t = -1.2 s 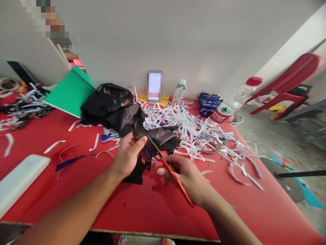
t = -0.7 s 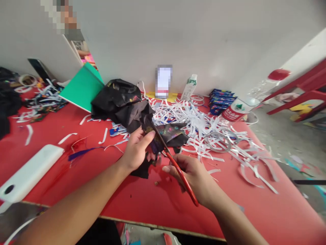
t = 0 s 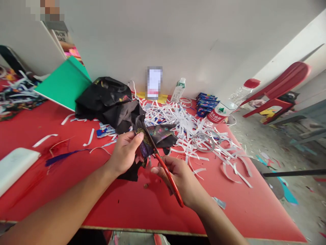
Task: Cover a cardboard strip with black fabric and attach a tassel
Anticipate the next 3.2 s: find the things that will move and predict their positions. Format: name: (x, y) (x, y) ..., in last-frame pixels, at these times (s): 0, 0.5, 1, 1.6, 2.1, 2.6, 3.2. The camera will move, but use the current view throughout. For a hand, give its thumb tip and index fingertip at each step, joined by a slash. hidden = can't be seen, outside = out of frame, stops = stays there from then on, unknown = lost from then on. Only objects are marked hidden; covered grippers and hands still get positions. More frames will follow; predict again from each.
red-handled scissors: (162, 163) (161, 164) (160, 165) (174, 154) (178, 167) (176, 167) (174, 168)
black fabric-covered strip with white tassel: (145, 144) (144, 148) (143, 153) (145, 150) (139, 163) (137, 164) (136, 165)
left hand: (144, 132)/(141, 146) (146, 137)/(145, 149) (144, 136)/(146, 149) (151, 140)/(156, 148) (157, 152)/(158, 156) (157, 152)/(155, 156) (156, 153)/(155, 155)
right hand: (147, 166)/(155, 173) (147, 167)/(155, 174) (146, 168)/(149, 174) (163, 159)/(172, 167) (170, 178)/(175, 170) (167, 172)/(179, 176) (166, 174)/(179, 179)

